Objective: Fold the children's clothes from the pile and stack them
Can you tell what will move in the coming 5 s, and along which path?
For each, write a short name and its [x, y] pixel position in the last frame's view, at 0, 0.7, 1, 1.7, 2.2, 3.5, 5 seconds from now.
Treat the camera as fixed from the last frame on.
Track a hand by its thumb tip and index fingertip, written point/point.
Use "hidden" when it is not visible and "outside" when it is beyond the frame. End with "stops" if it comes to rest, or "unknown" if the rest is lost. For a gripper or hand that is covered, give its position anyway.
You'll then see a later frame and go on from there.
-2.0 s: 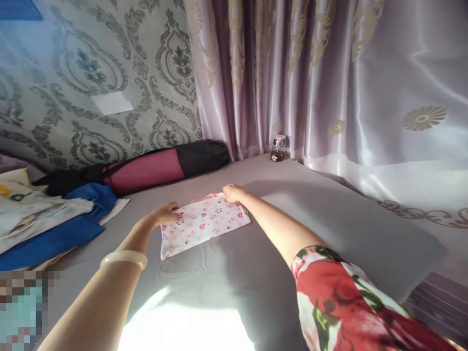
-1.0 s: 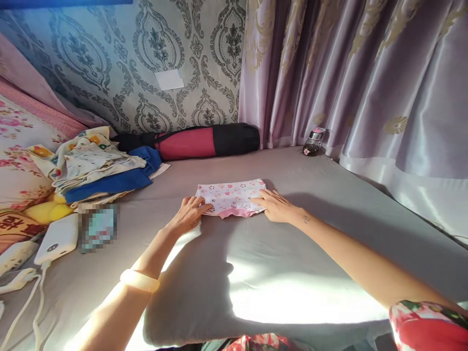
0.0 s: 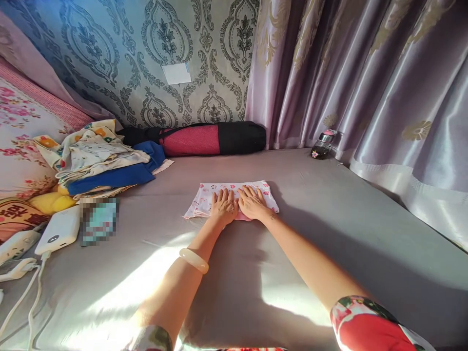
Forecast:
left hand: [236, 200]/[232, 192] [226, 194]/[224, 187] [226, 192]/[226, 185] [226, 191]/[225, 186] [222, 192]/[219, 187] [195, 188]/[197, 184] [188, 189]/[190, 183]
right hand: [241, 198]/[239, 190] [230, 195]/[229, 187] [233, 193]/[231, 184] [242, 189]/[242, 181] [244, 189]/[245, 183] [252, 190]/[254, 184] [216, 193]/[221, 186]

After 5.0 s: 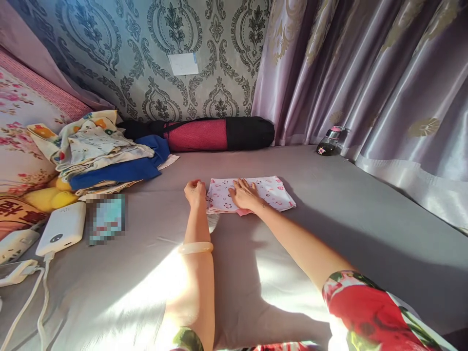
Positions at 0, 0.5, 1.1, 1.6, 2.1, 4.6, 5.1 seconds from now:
white and pink heart-print child's garment: [249, 194] [249, 194] [249, 194] [249, 194] [249, 194] [266, 189] [356, 183]

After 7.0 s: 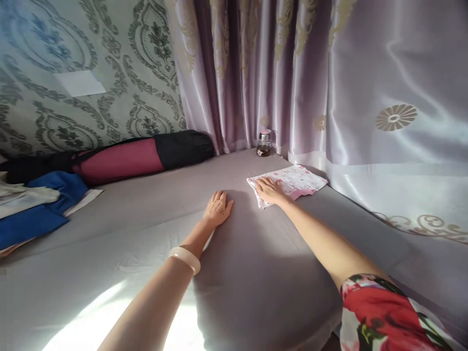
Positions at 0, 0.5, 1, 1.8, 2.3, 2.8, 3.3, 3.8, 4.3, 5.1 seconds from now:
white printed long-sleeved baby shirt: [18, 197] [18, 197] [18, 197] [18, 197] [18, 197] outside [89, 194] [152, 199] [183, 197] [193, 211]
left hand: [230, 201]/[228, 193] [154, 217]/[154, 212] [119, 226]/[119, 224] outside unknown

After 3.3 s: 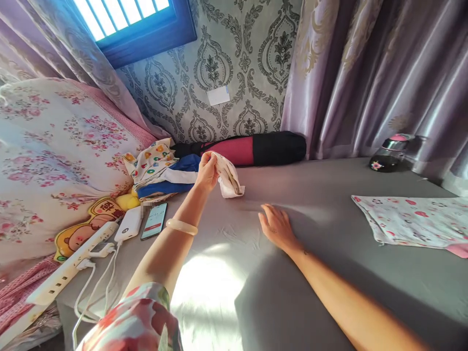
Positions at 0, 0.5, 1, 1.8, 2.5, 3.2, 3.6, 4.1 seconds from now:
white printed long-sleeved baby shirt: [227, 175] [263, 191] [291, 199] [289, 214] [296, 203] [313, 197] [297, 195] [303, 197]
left hand: [218, 151]/[214, 156] [258, 151]/[252, 157] [271, 178]/[266, 164] [288, 194]/[286, 195] [293, 193]/[283, 194] [292, 198]/[294, 194] [262, 182]/[263, 181] [285, 185]/[281, 178]
right hand: [263, 213]/[261, 206] [283, 187]/[277, 192] [315, 176]/[308, 177] [290, 193]/[287, 190] [307, 180]/[306, 182] [337, 172]/[336, 173] [332, 169]/[332, 170] [330, 171]/[329, 173]

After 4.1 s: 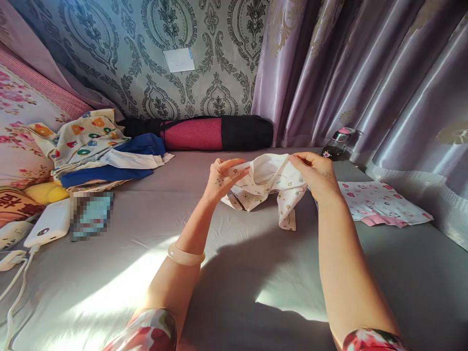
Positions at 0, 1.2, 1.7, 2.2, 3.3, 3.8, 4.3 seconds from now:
white printed long-sleeved baby shirt: [265, 182] [222, 207] [220, 165] [218, 171] [218, 176] [208, 185] [221, 169]
left hand: [247, 171]/[244, 163] [151, 150]/[164, 155] [160, 119]/[166, 126] [179, 123]/[178, 128] [169, 120]/[176, 123] unknown
right hand: [289, 157]/[289, 159] [278, 153]/[274, 149] [278, 115]/[270, 121] [267, 118]/[264, 126] [269, 120]/[264, 130] [260, 118]/[255, 126] [261, 120]/[256, 129]

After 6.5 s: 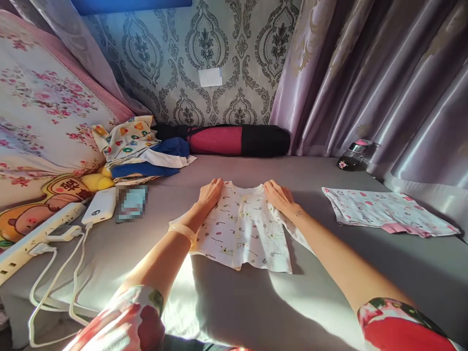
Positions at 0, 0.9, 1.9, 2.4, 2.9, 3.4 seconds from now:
white printed long-sleeved baby shirt: [243, 226] [242, 211] stops
left hand: [222, 185]/[222, 185] [218, 185]/[212, 186] [184, 191]/[183, 191] [179, 187]/[178, 180] [209, 207]/[204, 214] [212, 216]/[208, 215]

